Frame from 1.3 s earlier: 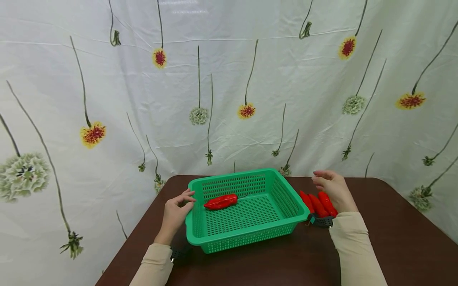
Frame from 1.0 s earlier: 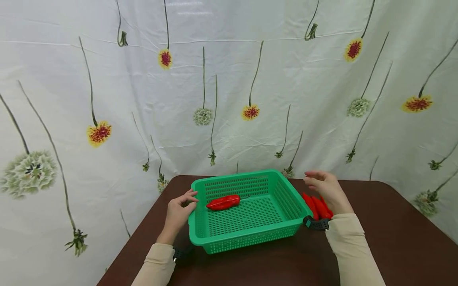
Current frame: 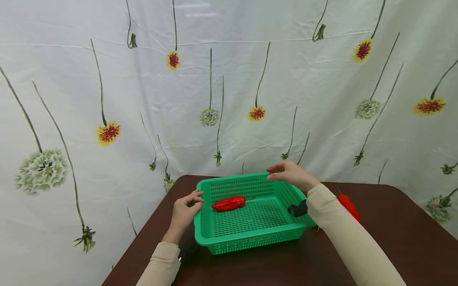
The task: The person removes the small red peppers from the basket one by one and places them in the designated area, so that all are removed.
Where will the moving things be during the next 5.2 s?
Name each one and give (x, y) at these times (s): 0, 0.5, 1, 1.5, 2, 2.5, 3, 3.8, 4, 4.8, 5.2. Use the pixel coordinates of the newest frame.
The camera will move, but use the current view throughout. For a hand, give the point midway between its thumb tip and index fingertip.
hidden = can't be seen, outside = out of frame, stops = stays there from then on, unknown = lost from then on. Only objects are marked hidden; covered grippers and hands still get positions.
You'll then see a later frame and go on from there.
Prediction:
small red pepper: (229, 204) (229, 204) (229, 204) (229, 204) (229, 204) (229, 206) (228, 207) (227, 207) (227, 207) (226, 215) (229, 220)
right hand: (257, 174) (245, 182) (238, 187) (232, 192) (231, 195) (230, 200) (229, 202) (228, 206) (228, 206) (230, 211) (233, 214)

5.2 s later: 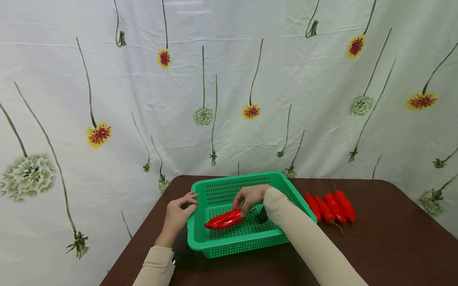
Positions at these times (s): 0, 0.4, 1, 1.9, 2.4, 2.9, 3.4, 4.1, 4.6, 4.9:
small red pepper: (225, 220) (224, 219) (222, 214) (230, 187) (240, 179) (256, 173) (277, 166) (301, 164) (317, 165) (325, 169)
right hand: (229, 213) (228, 213) (227, 209) (235, 188) (244, 183) (259, 179) (278, 175) (300, 172) (314, 174) (320, 177)

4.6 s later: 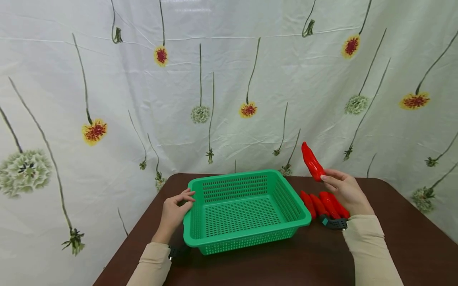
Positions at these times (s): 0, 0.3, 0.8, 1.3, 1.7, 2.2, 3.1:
small red pepper: (313, 163) (320, 167) (331, 171) (339, 180) (348, 186) (353, 195) hidden
right hand: (310, 172) (315, 175) (325, 180) (333, 187) (341, 192) (348, 202) unknown

